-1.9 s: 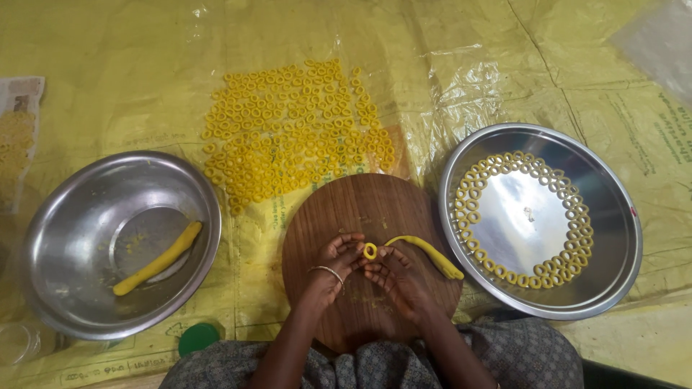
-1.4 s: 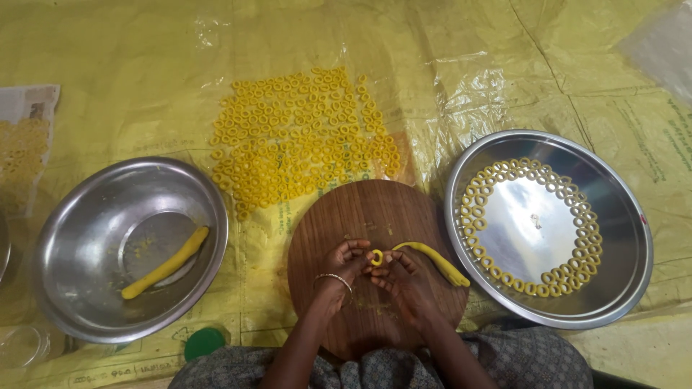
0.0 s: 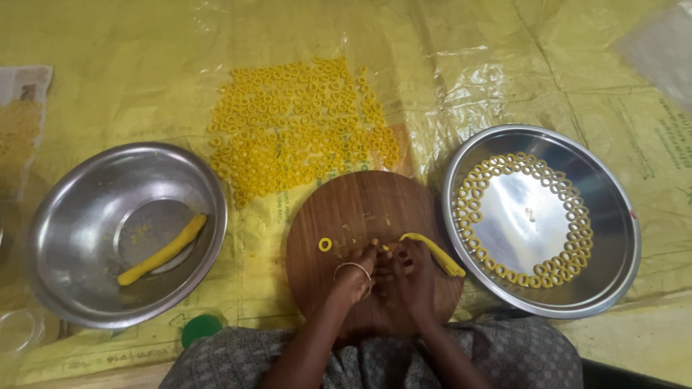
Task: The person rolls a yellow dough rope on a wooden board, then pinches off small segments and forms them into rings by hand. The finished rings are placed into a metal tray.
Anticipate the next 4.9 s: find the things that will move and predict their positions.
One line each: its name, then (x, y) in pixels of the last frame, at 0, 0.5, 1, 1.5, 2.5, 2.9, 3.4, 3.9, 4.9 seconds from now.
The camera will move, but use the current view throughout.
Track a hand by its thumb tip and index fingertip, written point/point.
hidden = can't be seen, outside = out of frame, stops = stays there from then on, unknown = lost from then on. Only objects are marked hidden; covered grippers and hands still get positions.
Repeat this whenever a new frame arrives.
left hand: (374, 241)/(386, 253) (396, 246)/(395, 251) (399, 245)/(394, 246) (397, 244)/(399, 245) (400, 248)/(399, 246) (400, 248)/(397, 245) (384, 249)/(386, 241) (369, 241)/(369, 240) (375, 244)/(372, 237)
right hand: (393, 256)/(393, 246) (403, 267)/(400, 262) (414, 256)/(411, 254) (410, 254)/(406, 251) (407, 251)/(408, 245) (418, 250)/(415, 234) (399, 260)/(399, 245) (400, 258)/(397, 246) (389, 248)/(383, 241)

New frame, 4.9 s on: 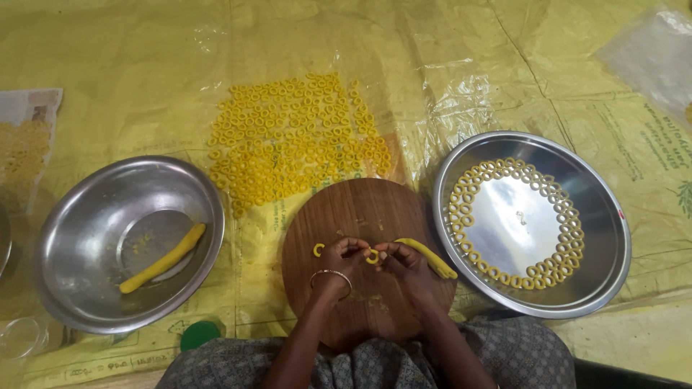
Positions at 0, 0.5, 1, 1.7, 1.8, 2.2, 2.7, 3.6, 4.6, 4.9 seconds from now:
yellow dough ring: (372, 256) (374, 260) (375, 263) (373, 251) (375, 249) (376, 249) (381, 245) (378, 249) (418, 228) (499, 223)
left hand: (369, 252)/(366, 246) (374, 254)/(372, 247) (374, 258)/(371, 245) (366, 249)/(363, 240) (363, 245)/(363, 241) (370, 247)/(366, 236) (373, 252)/(365, 232) (373, 250)/(368, 240) (378, 249)/(374, 236) (387, 257)/(384, 247)
right hand: (382, 255)/(376, 249) (382, 256)/(376, 249) (383, 255)/(378, 247) (388, 249)/(381, 248) (388, 249)/(381, 248) (391, 246)/(381, 246) (392, 248)/(387, 244) (389, 249)/(382, 246) (428, 234)/(430, 231) (506, 221)/(508, 222)

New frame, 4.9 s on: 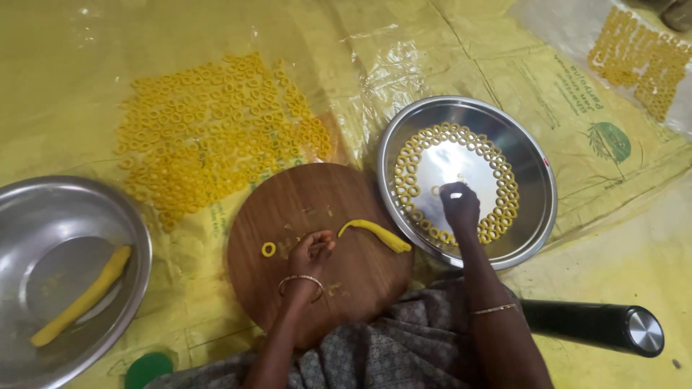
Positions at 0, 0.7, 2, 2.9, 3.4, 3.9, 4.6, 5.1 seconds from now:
yellow dough ring: (268, 250) (268, 250) (271, 251) (326, 237) (327, 242) (449, 203) (443, 209) (442, 205)
yellow dough ring: (437, 191) (428, 209) hidden (427, 200) stops
left hand: (333, 244)/(329, 234) (336, 245)/(336, 239) (265, 248)/(265, 241) (316, 239)/(316, 229) (322, 243)/(317, 230) (325, 242)/(319, 228) (329, 241)/(324, 229) (330, 240)/(326, 230)
right hand: (442, 188)/(444, 189) (433, 198)/(433, 197) (403, 209)/(397, 199) (337, 234)/(331, 233) (332, 240)/(332, 232) (450, 203)/(450, 201) (446, 207)/(443, 207) (442, 203)/(438, 201)

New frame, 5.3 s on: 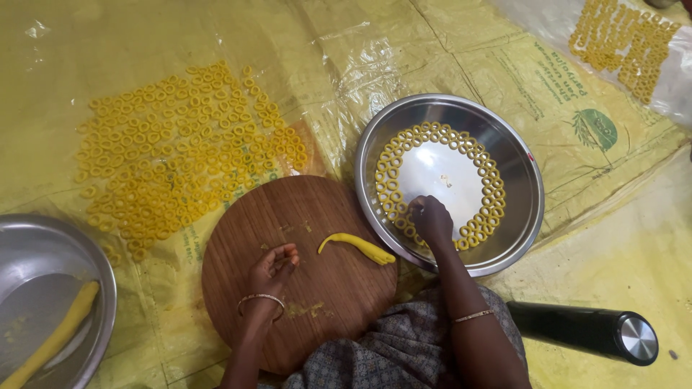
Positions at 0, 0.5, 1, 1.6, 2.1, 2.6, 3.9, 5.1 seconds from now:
tapered yellow dough rope: (358, 242) (358, 242) (358, 242) (358, 242) (346, 239) (331, 244) (301, 268) (272, 230)
yellow dough ring: (413, 211) (411, 217) (411, 219) (403, 222) (403, 222) (403, 222) hidden hidden
left hand: (297, 258)/(294, 246) (295, 259)/(292, 247) (296, 258)/(293, 246) (279, 251)/(278, 248) (314, 255)/(302, 246) (293, 253)/(290, 249) (228, 293)/(231, 285) (207, 272)/(205, 261)
right hand: (414, 209)/(411, 207) (417, 209)/(416, 205) (422, 213)/(418, 214) (379, 235)/(374, 222) (359, 261)/(363, 240) (352, 263)/(347, 238) (311, 276)/(305, 259) (255, 235)/(247, 203)

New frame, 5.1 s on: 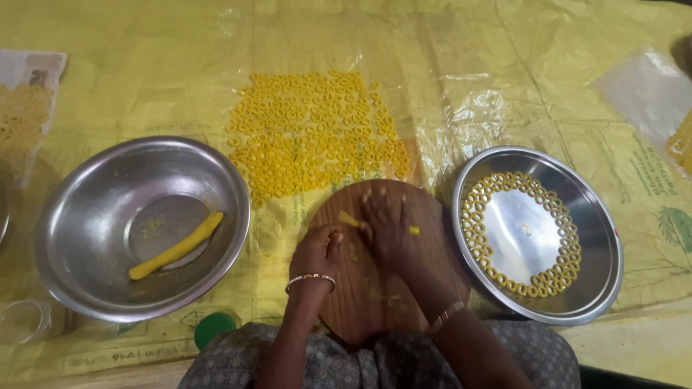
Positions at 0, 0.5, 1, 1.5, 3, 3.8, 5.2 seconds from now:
tapered yellow dough rope: (378, 225) (381, 260) (376, 225) (378, 259) (384, 257) (370, 211) (384, 259)
left hand: (340, 236)/(337, 229) (337, 241)/(334, 235) (342, 237)/(339, 229) (342, 239)/(340, 231) (345, 240)/(340, 233) (340, 234)/(337, 229) (339, 267)/(341, 254)
right hand: (363, 225)/(366, 196) (377, 288)/(372, 260) (362, 223)/(366, 195) (383, 266)/(374, 236) (382, 281)/(379, 249) (354, 204)/(350, 183) (409, 268)/(395, 251)

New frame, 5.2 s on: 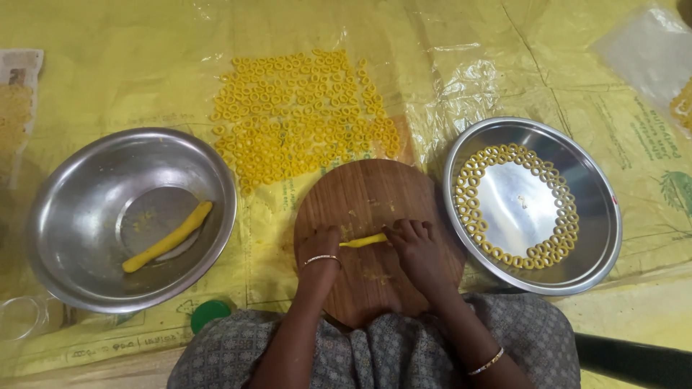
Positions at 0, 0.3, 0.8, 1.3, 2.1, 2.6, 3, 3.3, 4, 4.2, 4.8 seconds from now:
left hand: (332, 249)/(334, 235) (330, 257)/(333, 240) (311, 241)/(302, 230) (316, 239)/(303, 232) (324, 239)/(310, 235) (324, 241)/(311, 237) (322, 244)/(311, 238) (324, 246)/(310, 241) stops
right hand: (402, 246)/(387, 229) (371, 271)/(370, 238) (345, 257)/(350, 226) (340, 248)/(347, 217) (346, 265)/(354, 233) (347, 261)/(355, 230) (350, 269)/(357, 237) (353, 262)/(359, 232) (353, 259)/(360, 229) (357, 256)/(363, 226) (360, 272)/(367, 241)

